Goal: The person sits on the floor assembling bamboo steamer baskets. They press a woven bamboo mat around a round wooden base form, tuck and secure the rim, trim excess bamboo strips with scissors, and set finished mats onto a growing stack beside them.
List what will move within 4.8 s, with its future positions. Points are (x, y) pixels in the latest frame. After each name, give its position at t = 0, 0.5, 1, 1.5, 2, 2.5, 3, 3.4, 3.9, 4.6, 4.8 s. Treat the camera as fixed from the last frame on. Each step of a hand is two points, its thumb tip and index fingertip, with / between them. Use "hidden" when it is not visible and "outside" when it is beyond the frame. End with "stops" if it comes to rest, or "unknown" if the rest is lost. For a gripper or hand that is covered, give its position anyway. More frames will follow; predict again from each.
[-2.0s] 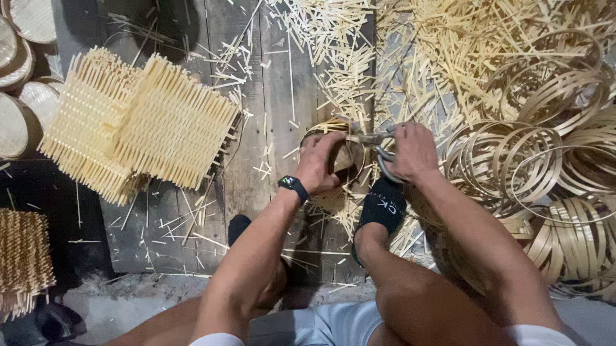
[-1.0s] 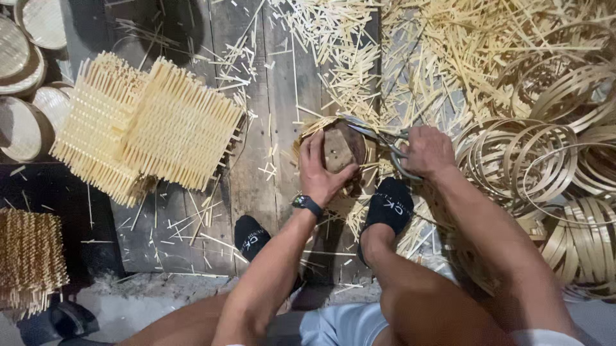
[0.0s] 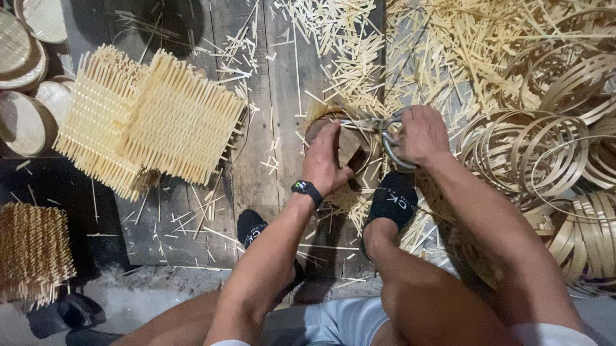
metal scissors: (381, 126) (387, 128) (387, 125) (380, 128) (437, 93) stops
round wooden form with block handle: (345, 146) (337, 146) (339, 147) (336, 147) (332, 148) (338, 164) (337, 162) (336, 162) (333, 154) (343, 162) (343, 161)
small round bamboo basket: (339, 147) (334, 146) (333, 148) (329, 148) (329, 146) (338, 163) (336, 164) (335, 166) (331, 159) stops
left hand: (347, 171)/(336, 122) (350, 163)/(328, 121) (345, 168)/(347, 132) (323, 175)/(350, 146) (344, 122)/(329, 105) (345, 126)/(340, 129) (315, 127)/(309, 127) (312, 150)/(308, 155) (321, 171)/(326, 165) (326, 139)/(328, 131) (322, 140)/(321, 138)
right hand: (403, 131)/(411, 122) (405, 140)/(412, 135) (397, 140)/(412, 120) (400, 138)/(404, 132) (416, 120)/(449, 106) (362, 145)/(364, 144) (360, 156)/(369, 168) (359, 157)/(361, 160) (356, 161)/(357, 168) (332, 185)/(354, 152) (331, 185)/(348, 156)

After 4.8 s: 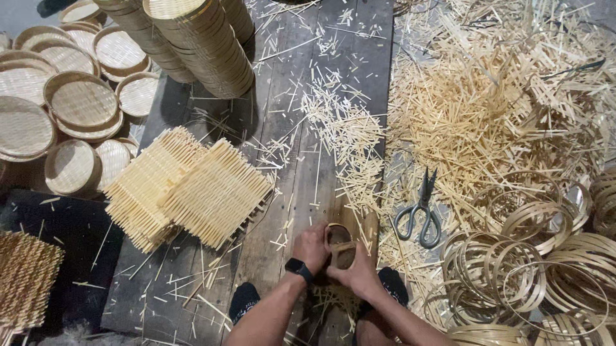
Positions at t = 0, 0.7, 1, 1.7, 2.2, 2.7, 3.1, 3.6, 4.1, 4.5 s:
round wooden form with block handle: (343, 251) (352, 245) (354, 251) (378, 257) (331, 236) (331, 235) (330, 234) hidden hidden hidden
small round bamboo basket: (336, 243) (342, 237) (344, 240) (287, 77) (281, 28) stops
woven bamboo mat: (217, 193) (217, 193) (217, 193) (217, 193) (217, 193) (215, 190) (215, 191) (329, 230) (325, 235) (312, 228)
left hand: (327, 229)/(327, 227) (328, 227)/(329, 232) (328, 235)/(333, 229) (326, 206)/(332, 216) (264, 220)/(259, 193) (238, 224)/(233, 207) (236, 220)/(236, 212) (319, 273)/(328, 256) (296, 235)/(282, 222) (280, 232)/(260, 217)
right hand: (330, 271)/(347, 248) (343, 255)/(354, 246) (356, 256)/(356, 251) (391, 261)/(381, 250) (355, 248)/(352, 250) (357, 250)/(351, 261) (359, 260)/(352, 267) (363, 244)/(363, 238) (353, 250)/(356, 246) (381, 242)/(390, 232)

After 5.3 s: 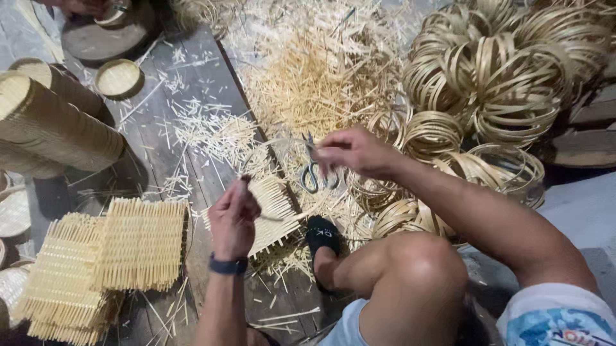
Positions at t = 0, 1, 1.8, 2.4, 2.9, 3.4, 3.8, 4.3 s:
curved bamboo rim strip: (284, 178) (244, 224) (253, 215) (265, 229) (259, 219) (254, 221) (250, 218) (263, 221)
left hand: (244, 183)/(254, 186) (209, 198)/(234, 227) (197, 204)/(244, 217) (211, 202)/(222, 217) (203, 205)/(211, 202) (196, 198)/(199, 213) (195, 205)/(206, 207) (237, 234)/(232, 233)
right hand: (321, 161)/(316, 161) (234, 227)/(244, 219) (259, 194)/(254, 186) (266, 168)/(261, 186) (270, 164)/(263, 190) (271, 162)/(271, 189) (270, 185)/(268, 180) (284, 204)/(284, 197)

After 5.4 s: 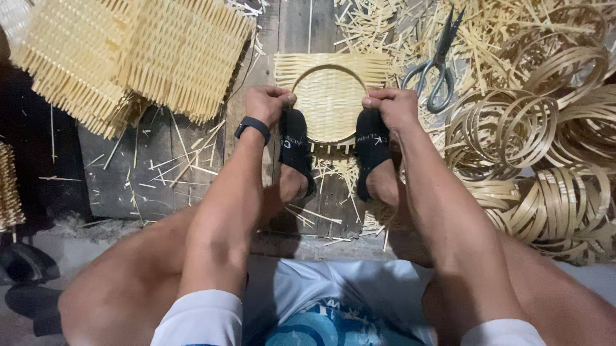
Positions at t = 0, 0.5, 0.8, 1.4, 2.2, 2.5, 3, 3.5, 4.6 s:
metal scissors: (437, 65) (437, 65) (437, 65) (437, 65) (439, 60) (441, 72) (389, 102) (397, 100) (389, 98)
woven bamboo mat: (330, 101) (338, 95) (341, 92) (333, 99) (337, 106) (347, 98) (347, 103) (344, 104) (339, 97)
curved bamboo rim strip: (329, 104) (336, 105) (336, 103) (331, 105) (329, 111) (339, 107) (342, 109) (339, 110) (331, 104)
left hand: (294, 96)/(289, 94) (333, 69)/(333, 64) (332, 63)/(332, 67) (333, 73)/(323, 72) (355, 122)/(311, 75) (355, 133)/(341, 74) (356, 132)/(335, 84) (337, 134)/(344, 86) (340, 131)/(323, 74)
right hand: (363, 101)/(368, 92) (313, 149)/(320, 101) (314, 146)/(318, 99) (360, 45)/(349, 71) (407, 95)/(431, 89) (415, 103)/(420, 100) (398, 121)/(416, 113) (401, 115)/(412, 113) (400, 110)/(406, 106)

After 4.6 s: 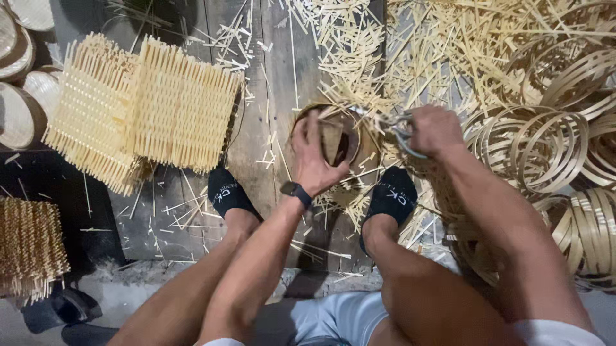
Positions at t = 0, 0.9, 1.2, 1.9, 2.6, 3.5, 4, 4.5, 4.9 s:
metal scissors: (390, 124) (389, 123) (386, 122) (382, 126) (425, 95) stops
round wooden form with block handle: (330, 140) (324, 138) (328, 139) (330, 141) (340, 155) (342, 145) (340, 138) (354, 155) (389, 154)
woven bamboo mat: (326, 140) (323, 139) (324, 140) (329, 141) (343, 151) (342, 147) (339, 140) (341, 140) (316, 156)
curved bamboo rim strip: (326, 140) (323, 139) (324, 140) (329, 141) (343, 151) (342, 147) (339, 140) (341, 137) (316, 156)
left hand: (340, 164)/(315, 113) (346, 157)/(307, 114) (340, 160)/(320, 113) (345, 169)/(351, 128) (332, 118)/(330, 116) (312, 145)/(311, 148) (326, 162)/(331, 161) (326, 138)/(326, 126) (293, 153)/(289, 154)
right hand: (406, 132)/(413, 126) (398, 133)/(411, 124) (404, 136)/(409, 129) (398, 134)/(407, 130) (362, 142)/(368, 137) (368, 151)/(371, 153) (363, 156)/(366, 161) (350, 152)/(347, 141) (404, 157)/(391, 143)

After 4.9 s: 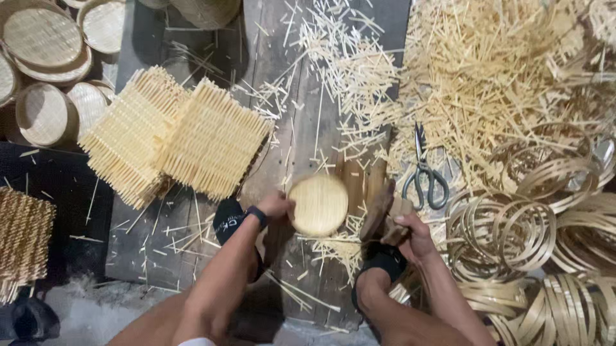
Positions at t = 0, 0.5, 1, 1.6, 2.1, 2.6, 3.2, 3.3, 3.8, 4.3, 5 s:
round wooden form with block handle: (387, 214) (350, 195) (344, 193) hidden hidden hidden hidden hidden hidden hidden hidden
woven bamboo mat: (212, 139) (212, 139) (212, 137) (338, 192) (329, 190) (335, 193) stops
curved bamboo rim strip: hidden hidden hidden hidden hidden (498, 227) (522, 270) (462, 250) (382, 239) (344, 217) (371, 284)
left hand: (298, 198)/(293, 198) (332, 181)/(328, 179) (236, 164)/(223, 138) (322, 242)/(339, 222) (296, 192)/(291, 184) (257, 159)/(240, 146) (396, 165)/(414, 153) (396, 155)/(423, 166) (350, 167)/(336, 189) (346, 154)/(359, 177) (343, 176)/(351, 217)
right hand: (401, 219)/(390, 204) (379, 197)/(363, 194) (367, 209)/(363, 220) (369, 198)/(372, 190) (358, 200)/(362, 200) (502, 236)/(504, 240) outside (571, 246)/(551, 244) (440, 178)/(441, 197) (336, 265)/(325, 256) (348, 225)/(355, 213)

